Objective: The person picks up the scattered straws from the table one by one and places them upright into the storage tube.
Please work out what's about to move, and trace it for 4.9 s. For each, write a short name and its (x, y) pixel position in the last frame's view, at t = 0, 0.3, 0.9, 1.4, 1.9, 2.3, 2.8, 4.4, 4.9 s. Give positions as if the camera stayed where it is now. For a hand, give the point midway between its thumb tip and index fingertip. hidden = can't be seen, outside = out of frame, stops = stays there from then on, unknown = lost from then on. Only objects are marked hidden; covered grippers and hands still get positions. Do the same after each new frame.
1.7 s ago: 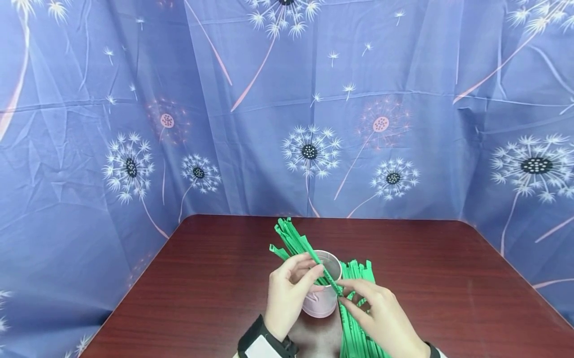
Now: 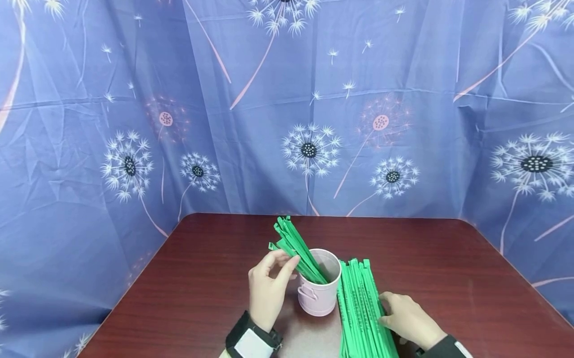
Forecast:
green wrapped straw: (381, 310) (381, 310) (383, 307) (381, 298) (334, 268) (319, 268) (307, 262) hidden hidden
left hand: (300, 257) (304, 261) (303, 269) (312, 271) (321, 262) (320, 263) (299, 252) (304, 267) (326, 269)
right hand: (380, 311) (381, 311) (386, 313) (383, 307) (354, 295) (345, 301) (353, 300) unknown

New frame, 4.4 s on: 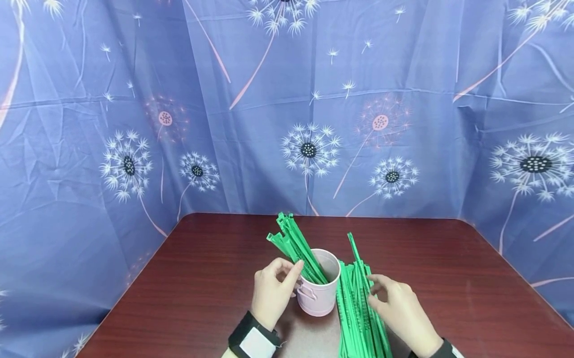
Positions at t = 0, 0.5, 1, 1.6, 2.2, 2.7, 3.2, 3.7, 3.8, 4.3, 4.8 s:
green wrapped straw: hidden (322, 270) (309, 265) (286, 250) (299, 261) hidden hidden hidden hidden hidden hidden
green wrapped straw: hidden hidden hidden hidden (378, 312) (377, 310) (355, 282) (321, 271) (320, 270) (307, 263) (294, 256)
left hand: (304, 267) (325, 269) (300, 254) (280, 246) (302, 261) (301, 264) (329, 278) (323, 263) (322, 263) (295, 250) (290, 248)

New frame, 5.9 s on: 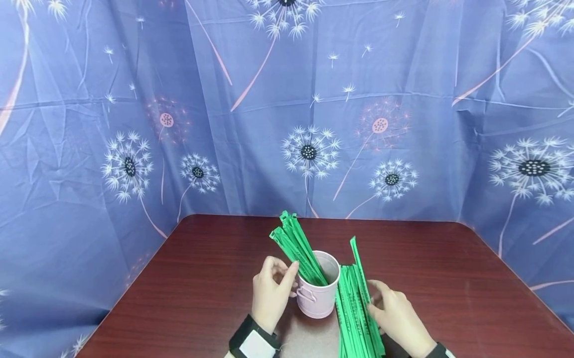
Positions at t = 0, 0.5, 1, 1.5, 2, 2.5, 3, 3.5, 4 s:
green wrapped straw: (367, 293) (343, 270) (317, 271) (299, 261) (294, 259) (299, 262) hidden hidden hidden
green wrapped straw: hidden hidden hidden hidden hidden hidden (367, 314) (358, 287) (319, 269)
left hand: (297, 267) (323, 272) (321, 269) (292, 250) (291, 252) (303, 263) (303, 267) (324, 283) (321, 268)
right hand: (371, 293) (351, 286) (338, 304) (349, 304) (363, 314) (367, 317) (367, 316) (359, 290) (337, 300)

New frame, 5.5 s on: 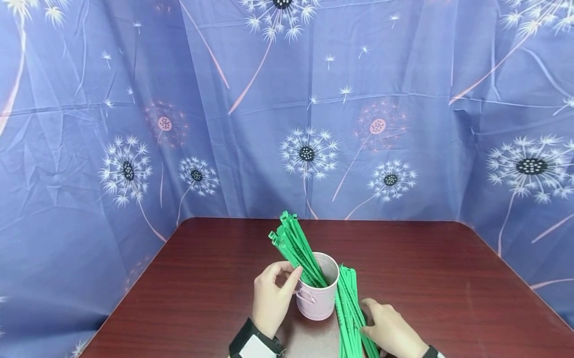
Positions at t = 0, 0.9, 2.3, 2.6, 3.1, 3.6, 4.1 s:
green wrapped straw: hidden (344, 276) (293, 260) (282, 257) (295, 263) hidden hidden
green wrapped straw: hidden (351, 276) (341, 293) (342, 292) (343, 291) (342, 292) (335, 291)
left hand: (302, 268) (325, 283) (290, 252) (278, 250) (297, 263) (307, 273) (319, 280)
right hand: (364, 319) (352, 289) (344, 303) (346, 301) (347, 300) (346, 301) (340, 304)

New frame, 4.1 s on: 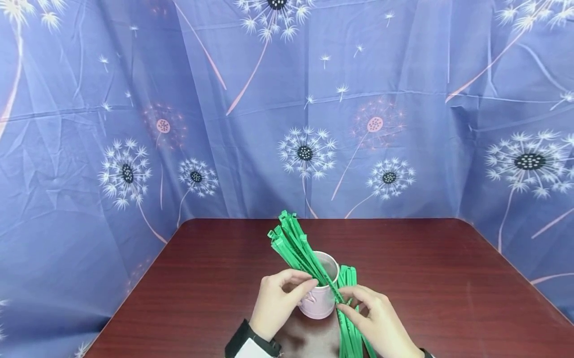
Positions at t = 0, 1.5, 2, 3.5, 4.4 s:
green wrapped straw: (334, 289) (280, 258) (285, 260) hidden hidden
green wrapped straw: hidden hidden hidden (318, 282) (288, 261)
left hand: (318, 279) (273, 246) (282, 251) (322, 274) (287, 253)
right hand: (338, 303) (348, 319) (357, 317) (337, 301) (348, 302)

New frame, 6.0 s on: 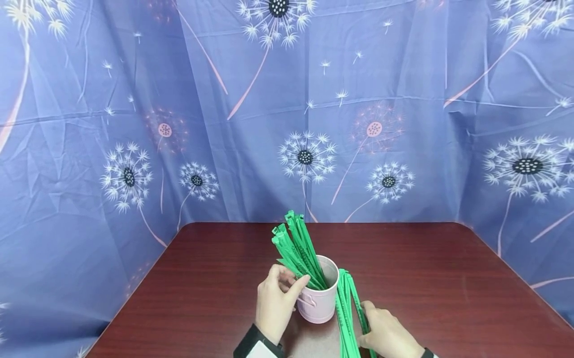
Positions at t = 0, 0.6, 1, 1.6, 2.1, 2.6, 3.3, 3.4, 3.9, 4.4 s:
green wrapped straw: (361, 316) (361, 297) (328, 278) (311, 274) (275, 256) (299, 269) hidden hidden hidden hidden
green wrapped straw: hidden hidden hidden hidden hidden hidden (358, 323) (357, 308) (331, 278) (313, 280)
left hand: (305, 279) (320, 283) (322, 272) (310, 266) (273, 253) (303, 267) (303, 279) (307, 285) (321, 271) (309, 264)
right hand: (362, 325) (363, 300) (339, 294) (339, 298) (350, 305) (352, 326) (361, 330) (362, 323) (340, 303) (334, 310)

